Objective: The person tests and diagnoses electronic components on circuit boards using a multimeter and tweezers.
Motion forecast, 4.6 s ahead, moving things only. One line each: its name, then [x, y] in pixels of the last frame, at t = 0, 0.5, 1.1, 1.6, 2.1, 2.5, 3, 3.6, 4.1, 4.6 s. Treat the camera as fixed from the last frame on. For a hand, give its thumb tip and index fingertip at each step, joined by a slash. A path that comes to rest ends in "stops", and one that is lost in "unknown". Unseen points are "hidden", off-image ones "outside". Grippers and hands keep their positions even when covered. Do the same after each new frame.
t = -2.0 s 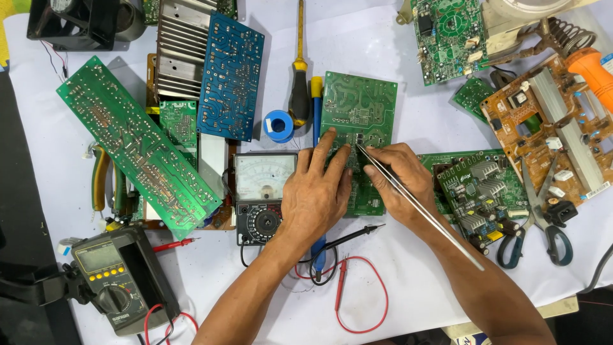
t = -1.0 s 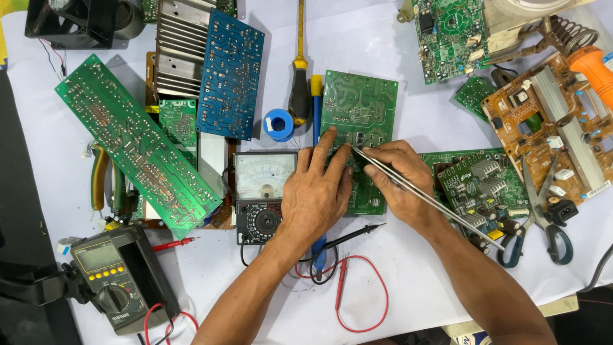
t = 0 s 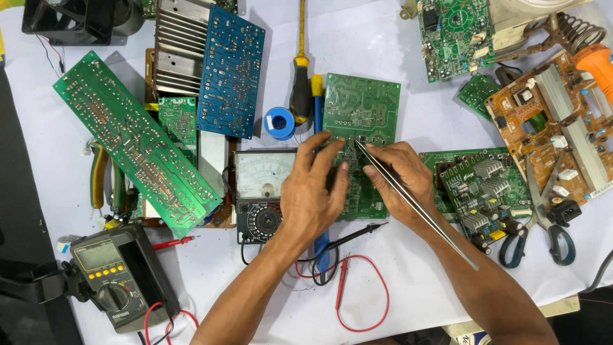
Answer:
left hand: [344, 167]/[344, 143] [335, 165]/[337, 143] [335, 164]/[337, 144] [334, 163]/[337, 143] [337, 164]/[337, 144] [336, 163]/[337, 143] [337, 163]/[337, 143] [330, 165]/[338, 144] stops
right hand: [365, 166]/[367, 149] [363, 175]/[359, 159] [363, 176]/[357, 160] [358, 182]/[355, 165] [363, 174]/[358, 157] [356, 181]/[352, 165] [362, 176]/[358, 161] [360, 181]/[357, 169] [361, 178]/[356, 162] [355, 183]/[351, 172]

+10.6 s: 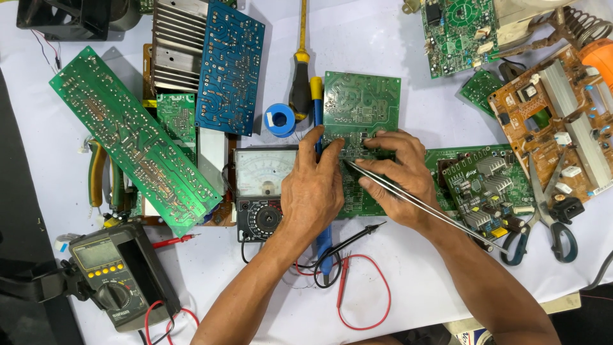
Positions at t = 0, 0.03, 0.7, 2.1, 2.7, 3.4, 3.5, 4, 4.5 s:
right hand: [360, 179]/[356, 166] [361, 178]/[356, 164] [363, 173]/[360, 159] [366, 171]/[361, 154] [367, 169]/[362, 151] [364, 172]/[358, 157] [363, 172]/[359, 158] [359, 181]/[355, 166] [366, 170]/[362, 154]

